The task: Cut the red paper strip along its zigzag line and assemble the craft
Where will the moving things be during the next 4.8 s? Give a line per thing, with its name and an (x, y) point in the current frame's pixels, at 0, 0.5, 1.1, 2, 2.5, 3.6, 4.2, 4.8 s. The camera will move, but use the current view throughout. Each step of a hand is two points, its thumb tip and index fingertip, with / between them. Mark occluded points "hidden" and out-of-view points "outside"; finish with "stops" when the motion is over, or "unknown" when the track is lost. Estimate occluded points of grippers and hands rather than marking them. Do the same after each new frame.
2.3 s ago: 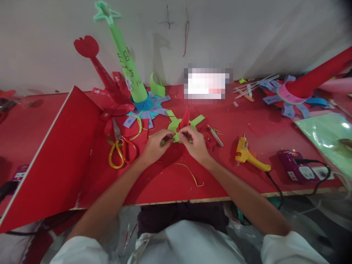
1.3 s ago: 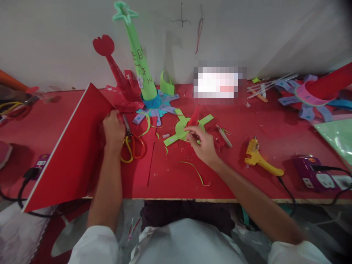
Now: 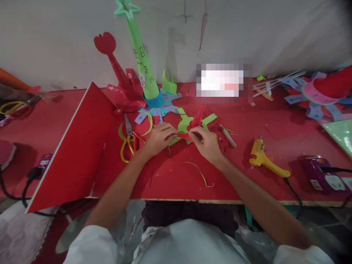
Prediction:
scissors with yellow and red handles: (130, 140) (130, 140) (130, 140) (130, 140) (130, 140) (165, 138) (213, 134) (206, 136)
small green paper heart piece: hidden hidden hidden (190, 138) (123, 142) (151, 144) (166, 119) (181, 92)
red paper strip: (183, 136) (132, 108) (130, 106) stops
left hand: (177, 134)/(178, 136) (132, 107)/(126, 103) (190, 142)/(190, 136) (192, 139)/(190, 133) (126, 146)/(127, 142) (154, 148)/(153, 145) (207, 116)/(201, 121) (186, 95)/(179, 103)
right hand: (189, 134)/(189, 138) (192, 131)/(190, 136) (216, 118)/(211, 123) (195, 133)/(194, 129) (168, 150)/(159, 148) (171, 153)/(169, 140) (204, 160)/(200, 153) (209, 157)/(199, 157)

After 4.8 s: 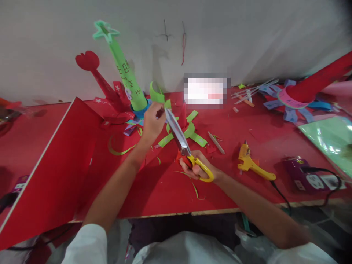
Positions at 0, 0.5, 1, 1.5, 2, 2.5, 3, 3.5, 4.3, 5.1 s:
scissors with yellow and red handles: (186, 152) (195, 144) (195, 143) (195, 142) stops
small green paper heart piece: (167, 105) (166, 104) (174, 106) (179, 108) (180, 109) (182, 110) (185, 113) (183, 112) (182, 111) (175, 111)
left hand: (172, 107)/(166, 115) (170, 101)/(164, 110) (176, 107)/(171, 110) (176, 117)/(173, 117) unknown
right hand: (194, 171)/(188, 169) (192, 155)/(185, 154) (191, 152)/(186, 152) (191, 151)/(186, 151) (190, 151)/(186, 151) (189, 150)/(188, 151) (189, 149)/(190, 152) (190, 149)/(192, 154) stops

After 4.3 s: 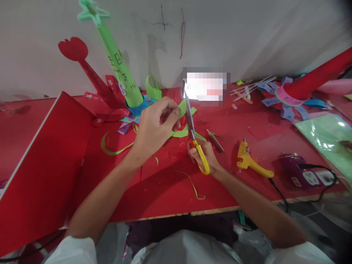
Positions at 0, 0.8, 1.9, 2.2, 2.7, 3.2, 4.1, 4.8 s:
small green paper heart piece: (182, 108) (175, 108) (165, 104) (166, 103) (168, 99) (167, 99) (170, 107) (175, 105)
left hand: (178, 112)/(177, 118) (173, 106)/(172, 113) (171, 95)/(164, 101) (169, 95)/(163, 99) (174, 98)/(163, 100) (172, 98)/(162, 102) (171, 105)/(174, 106) (179, 103)/(175, 98)
right hand: (190, 149)/(192, 154) (189, 149)/(193, 154) (181, 151)/(193, 155) (183, 150)/(193, 154) (186, 148)/(193, 154) (186, 151)/(191, 155) (191, 149)/(193, 155) (192, 152)/(187, 152)

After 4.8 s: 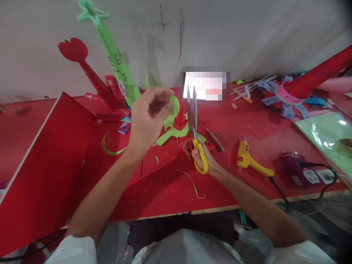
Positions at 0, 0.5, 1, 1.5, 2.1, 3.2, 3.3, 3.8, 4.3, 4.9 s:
left hand: (179, 102)/(175, 98) (181, 103)/(172, 107) (181, 106)/(175, 112) (180, 105)/(174, 114) (180, 104)/(171, 114) (179, 101)/(169, 113) (178, 101)/(169, 113) (177, 101)/(168, 112) (175, 103)/(170, 112) (172, 109)/(172, 115)
right hand: (192, 151)/(187, 151) (189, 152)/(187, 153) (189, 151)/(188, 153) (187, 150)/(191, 154) (187, 150)/(192, 155) (187, 151)/(193, 156) (187, 151)/(193, 156) (184, 151)/(193, 155) (189, 152)/(187, 154) (189, 151)/(188, 154)

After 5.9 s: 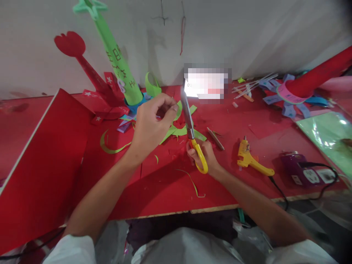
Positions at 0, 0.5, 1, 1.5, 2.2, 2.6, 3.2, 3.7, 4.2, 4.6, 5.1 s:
scissors with yellow and red handles: (193, 138) (176, 148) (171, 153) stops
small green paper heart piece: (178, 109) (184, 116) (191, 120) (195, 127) (198, 128) (197, 128) (193, 125) (194, 125) (193, 126) (195, 129) (196, 129)
left hand: (177, 106)/(174, 114) (172, 109)/(191, 114) (189, 120)/(187, 127) (189, 124)/(189, 129) (198, 134)/(193, 137) (196, 131)/(187, 138) (193, 131)/(185, 136) (207, 133)/(185, 136) (198, 126)/(187, 133) (193, 130)/(184, 135) (194, 131)/(192, 132)
right hand: (187, 149)/(191, 154) (175, 152)/(181, 147) (195, 133)/(192, 132) (197, 130)/(197, 133) (197, 134)/(196, 135) (199, 131)/(199, 131) (198, 131)/(196, 130) (192, 138)/(193, 136) (200, 128)/(197, 135) (197, 130)/(197, 132) (202, 126)/(200, 133)

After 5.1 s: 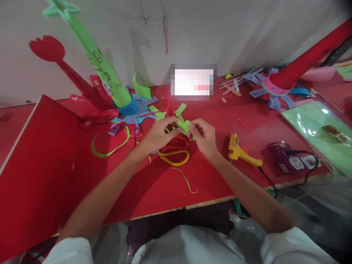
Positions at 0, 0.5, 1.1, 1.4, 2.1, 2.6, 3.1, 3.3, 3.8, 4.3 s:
small green paper heart piece: (184, 127) (183, 129) (182, 126) (183, 119) (171, 93) (171, 97) (169, 100) stops
left hand: (183, 129)/(181, 131) (184, 130)/(180, 132) (180, 128)/(176, 131) (180, 117)/(176, 117) (164, 88)/(161, 98) (173, 100)/(171, 96) (170, 103)/(171, 102) (174, 102)/(170, 102) (169, 103)/(170, 101) (169, 105)/(169, 101)
right hand: (188, 124)/(188, 131) (187, 125)/(187, 132) (184, 127)/(187, 131) (184, 121)/(187, 125) (174, 91)/(181, 95) (171, 100)/(179, 98) (169, 103)/(178, 102) (168, 103)/(177, 101) (171, 104)/(179, 105) (171, 107)/(178, 106)

